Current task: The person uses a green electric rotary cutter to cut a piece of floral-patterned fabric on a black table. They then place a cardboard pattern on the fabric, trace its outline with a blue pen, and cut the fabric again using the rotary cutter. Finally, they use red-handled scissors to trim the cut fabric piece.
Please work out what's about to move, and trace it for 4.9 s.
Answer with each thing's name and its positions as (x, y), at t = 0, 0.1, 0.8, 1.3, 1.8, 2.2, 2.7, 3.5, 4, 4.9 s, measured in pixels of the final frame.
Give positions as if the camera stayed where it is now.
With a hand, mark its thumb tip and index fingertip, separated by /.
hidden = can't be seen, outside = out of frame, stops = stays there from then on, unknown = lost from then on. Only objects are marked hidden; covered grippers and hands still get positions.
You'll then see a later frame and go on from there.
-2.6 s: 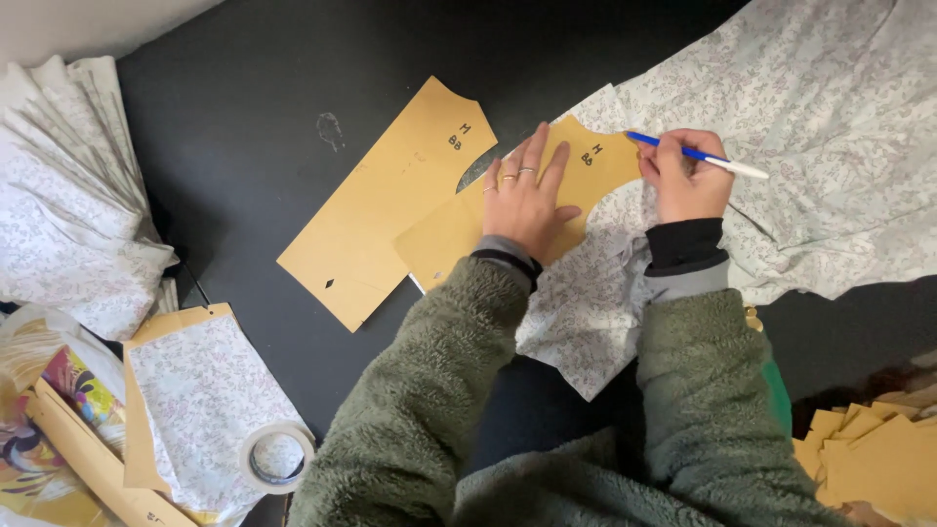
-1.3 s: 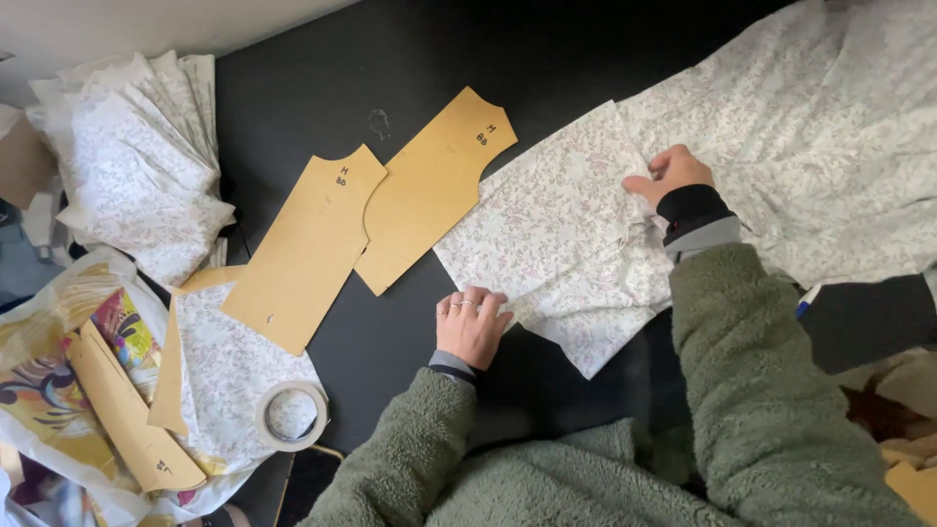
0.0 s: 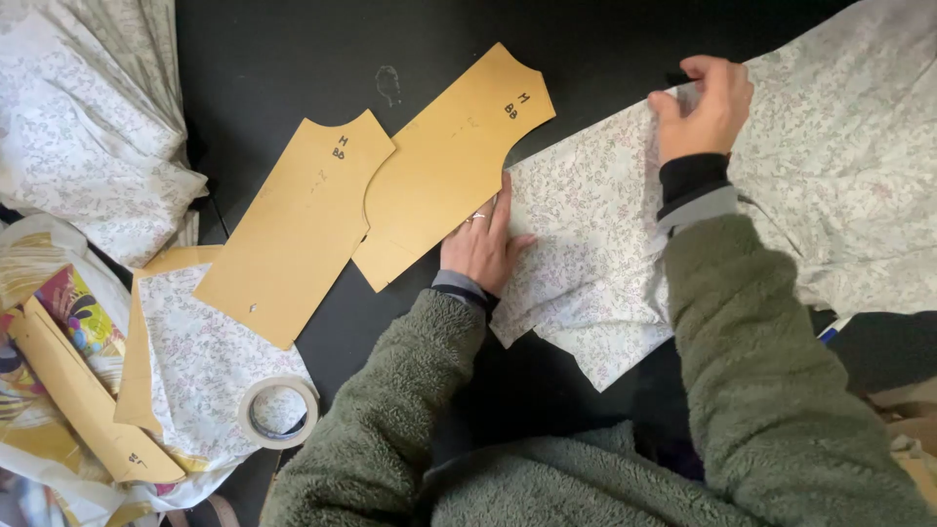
large floral fabric: (732, 198) (734, 196) (698, 220) stops
green electric rotary cutter: (784, 398) (784, 398) (784, 398) (754, 429) outside (348, 417) (345, 371) (370, 340) (402, 315) (471, 286)
left hand: (539, 240)/(504, 174) (534, 247)/(514, 180) (530, 341)/(524, 279) (474, 361)/(486, 340) (411, 274)/(428, 250) (408, 305)/(438, 292) (409, 310)/(435, 298) (410, 304)/(434, 290) stops
right hand: (655, 93)/(684, 74) (624, 126)/(636, 110) (732, 356)/(786, 337) (726, 431)/(764, 415) (528, 517)/(520, 489) (398, 398)/(421, 391) (402, 371)/(424, 368) (434, 339)/(451, 340) (469, 311)/(481, 317) (541, 276)/(541, 283)

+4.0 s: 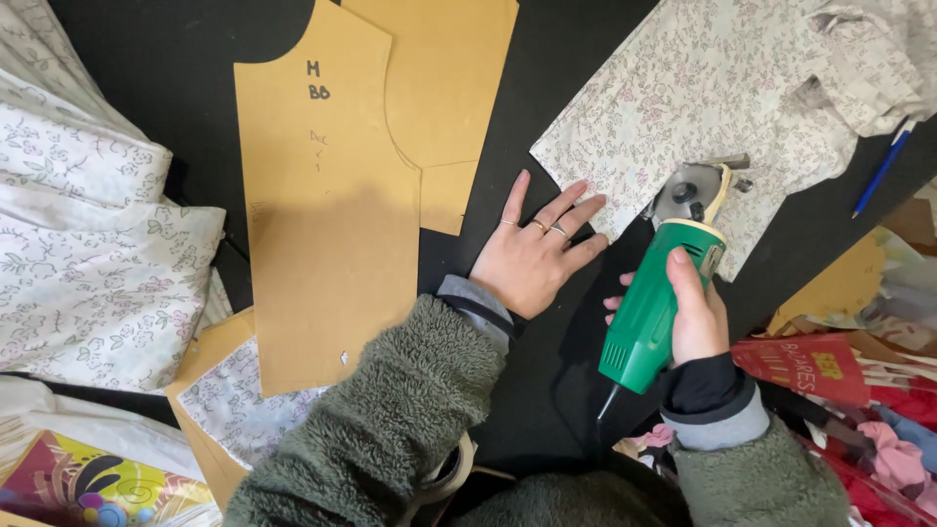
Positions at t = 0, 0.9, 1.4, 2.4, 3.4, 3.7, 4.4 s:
green electric rotary cutter: (668, 283) (715, 223) (743, 204) (761, 218) (757, 172) (762, 150) (845, 169)
left hand: (571, 262)/(598, 239) (569, 260)/(600, 237) (568, 260)/(600, 237) (587, 249)/(597, 238) (587, 250)/(596, 241) (586, 248)/(596, 239) (606, 237)/(616, 241)
right hand: (682, 252)/(652, 255) (742, 187)/(698, 197) (760, 168)/(721, 185) (757, 206)/(735, 212) (786, 122)/(734, 145) (802, 101)/(750, 118) (859, 131)/(815, 143)

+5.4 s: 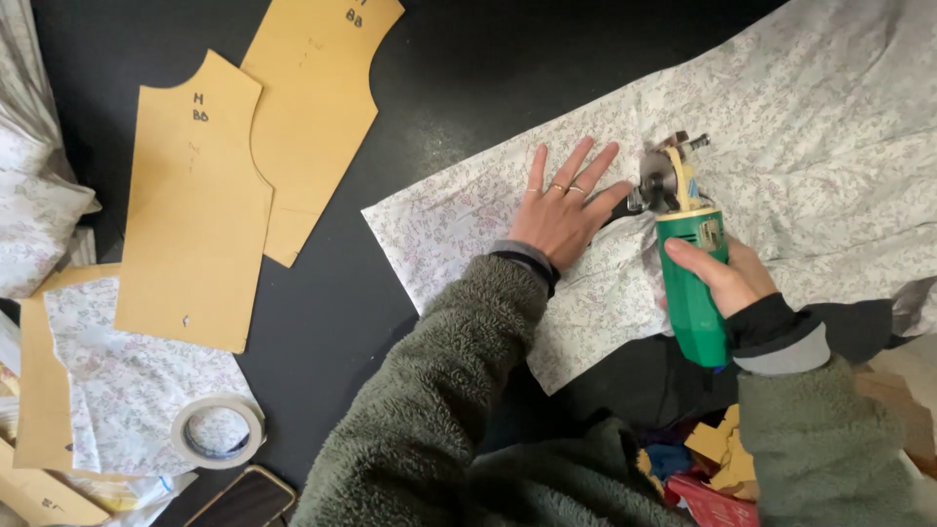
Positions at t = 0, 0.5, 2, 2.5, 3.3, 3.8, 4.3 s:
green electric rotary cutter: (690, 256) (693, 220) (718, 177) (699, 165) (740, 309) (680, 394) (663, 387)
bodice-shaped floral fabric piece: hidden hidden (479, 209) (479, 209) (519, 209) (416, 366) outside
left hand: (590, 209)/(624, 186) (590, 202)/(624, 185) (619, 205)/(621, 158) (621, 201)/(622, 155) (442, 234)/(420, 203) (434, 452)/(423, 438) outside
right hand: (674, 243)/(670, 247) (682, 208)/(676, 215) (698, 191)/(698, 167) (680, 172)/(684, 164) (696, 269)/(707, 234) (661, 353)/(721, 327) (680, 348)/(711, 329)

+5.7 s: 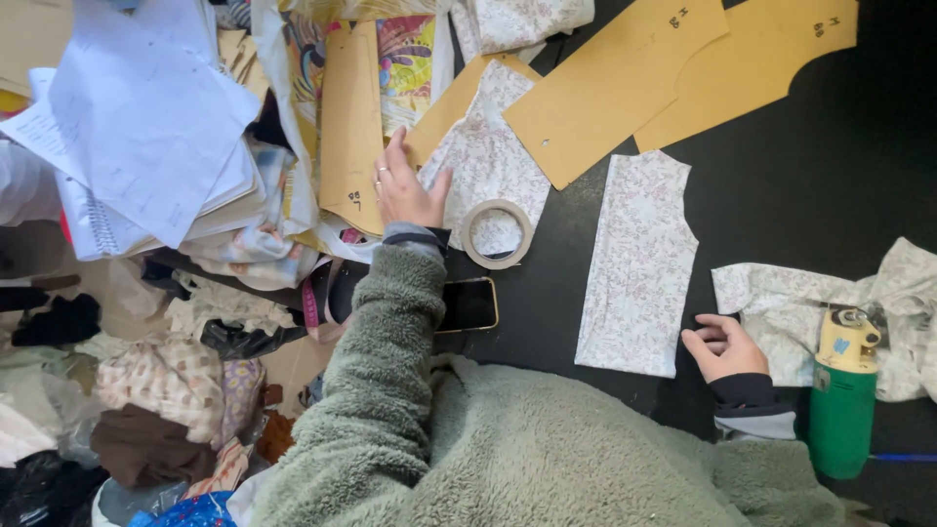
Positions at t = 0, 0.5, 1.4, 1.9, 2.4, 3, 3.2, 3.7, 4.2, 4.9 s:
red-handled scissors: hidden hidden hidden hidden hidden hidden hidden outside outside (51, 349)
wide cardboard pattern: (444, 114) (503, 138) (669, 171) stops
small floral fabric panel: (490, 158) (523, 204) (642, 182) stops
colorful printed plastic bag: (366, 117) (366, 117) (302, 105) (515, 121) stops
long narrow cardboard pattern marked L BB: (351, 124) (351, 124) (281, 77) (554, 147) stops
left hand: (448, 174)/(407, 132) (474, 198)/(475, 173) (354, 201)/(370, 155) (404, 344)/(408, 319) (289, 389)/(286, 368) (240, 396)/(229, 380) (255, 401)/(239, 385) (237, 426)/(228, 412) (308, 439)/(298, 430) (237, 474)/(224, 465)
right hand: (688, 335)/(702, 320) (682, 334)/(702, 316) (683, 303)/(699, 290) (602, 273)/(601, 254) (394, 302)/(385, 286) (267, 324)/(261, 315) (263, 350)/(259, 342) (256, 338)/(249, 325) (207, 266)/(198, 258) (97, 308)/(109, 282)

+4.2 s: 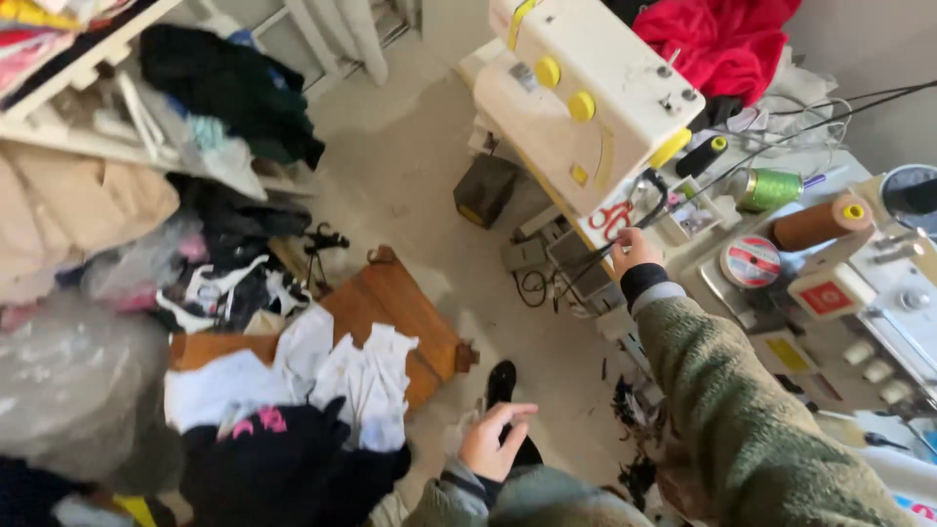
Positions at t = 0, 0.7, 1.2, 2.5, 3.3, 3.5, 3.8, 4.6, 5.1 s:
red-handled scissors: (615, 214) (575, 157) (559, 509) outside outside outside outside outside outside
left hand: (525, 424)/(532, 408) (452, 344)/(459, 327) (461, 468)/(459, 463) outside outside outside outside outside outside
right hand: (617, 245)/(623, 236) (556, 161)/(574, 164) outside/(517, 502) outside outside outside outside outside outside

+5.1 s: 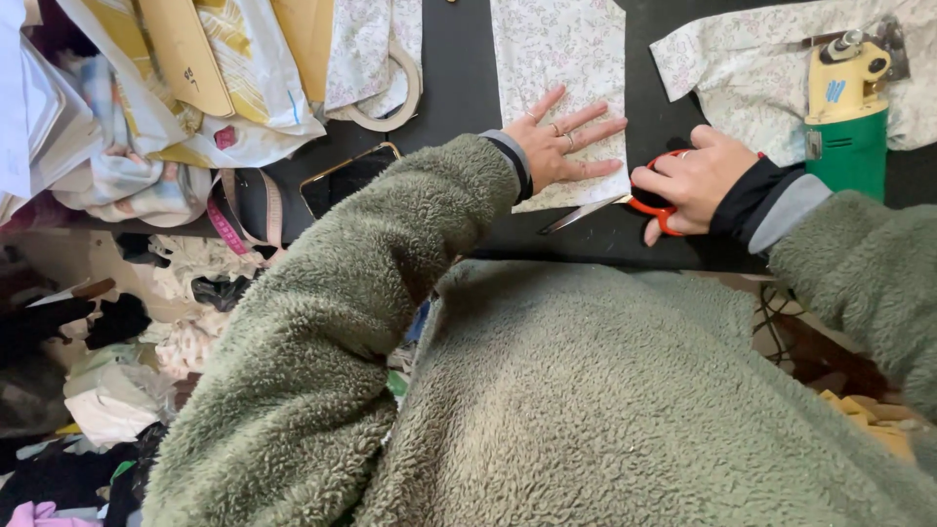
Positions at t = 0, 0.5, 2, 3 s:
bodice-shaped floral fabric piece: (561, 76) (561, 76) (541, 96) (661, 115)
red-handled scissors: (622, 201) (591, 199) (718, 142) (730, 149)
left hand: (558, 165)/(618, 172) (562, 174)/(616, 170) (573, 199)/(568, 185) (521, 90)/(517, 87)
right hand: (647, 237)/(649, 183) (612, 246)/(606, 189) (715, 189)/(737, 170) (803, 101)/(837, 65)

